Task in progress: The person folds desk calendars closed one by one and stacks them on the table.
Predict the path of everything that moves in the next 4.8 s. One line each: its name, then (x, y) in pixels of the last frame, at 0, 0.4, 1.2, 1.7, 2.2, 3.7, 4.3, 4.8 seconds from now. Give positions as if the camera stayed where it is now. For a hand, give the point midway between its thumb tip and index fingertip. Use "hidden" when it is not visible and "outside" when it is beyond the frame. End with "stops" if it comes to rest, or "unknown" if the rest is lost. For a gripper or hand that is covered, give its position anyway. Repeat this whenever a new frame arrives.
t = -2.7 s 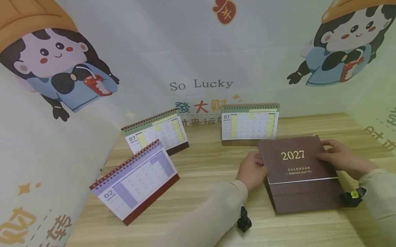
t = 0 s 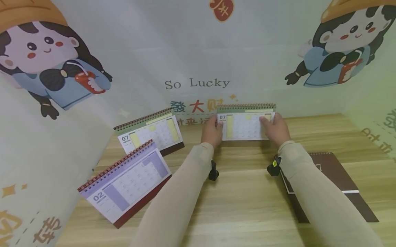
left hand: (216, 120) (216, 120) (216, 124) (217, 125) (220, 129) (223, 138) stops

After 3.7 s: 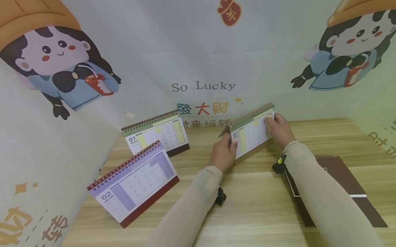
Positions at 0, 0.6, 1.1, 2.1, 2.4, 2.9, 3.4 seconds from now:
left hand: (228, 140) (229, 141) (228, 141) (220, 123) (223, 119) (234, 122) (233, 121)

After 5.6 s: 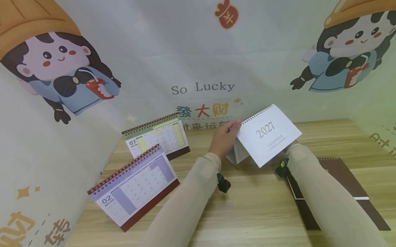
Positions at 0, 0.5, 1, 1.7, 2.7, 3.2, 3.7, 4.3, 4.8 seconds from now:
desk calendar with white cover and tan base: (257, 137) (256, 136) (254, 137) (253, 137) (252, 137) (252, 125) (250, 123) (237, 124) (233, 128)
left hand: (232, 121) (235, 124) (234, 125) (233, 125) (234, 138) (233, 127) (230, 122) (211, 114) (202, 121)

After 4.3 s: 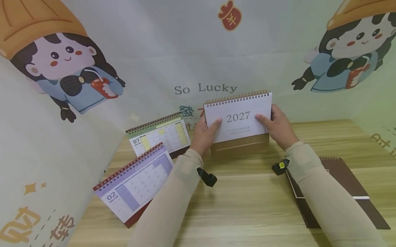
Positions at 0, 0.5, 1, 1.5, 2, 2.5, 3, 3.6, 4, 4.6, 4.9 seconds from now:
desk calendar with white cover and tan base: (239, 123) (235, 128) (230, 136) (234, 155) (234, 170) (235, 174) (235, 180) stops
left hand: (213, 114) (204, 121) (199, 129) (202, 145) (202, 159) (203, 162) (203, 170) (203, 170) (206, 162) (218, 162) (217, 163)
right hand: (248, 112) (245, 114) (242, 125) (243, 143) (242, 158) (243, 162) (245, 169) (246, 169) (246, 156) (231, 160) (231, 160)

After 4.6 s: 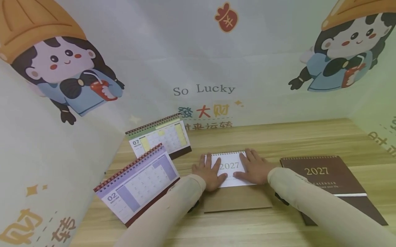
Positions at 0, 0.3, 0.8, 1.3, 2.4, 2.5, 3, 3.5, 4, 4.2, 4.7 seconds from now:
desk calendar with white cover and tan base: (235, 181) (236, 181) (235, 181) hidden (235, 181) (234, 181) (235, 181) (233, 174) (237, 172) (246, 169) (272, 168)

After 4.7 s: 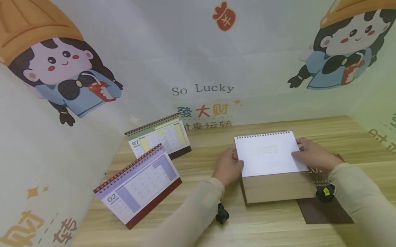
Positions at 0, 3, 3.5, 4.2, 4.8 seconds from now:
desk calendar with white cover and tan base: (272, 167) (326, 185) stops
left hand: (232, 152) (290, 182) (288, 182) (248, 157) (220, 153)

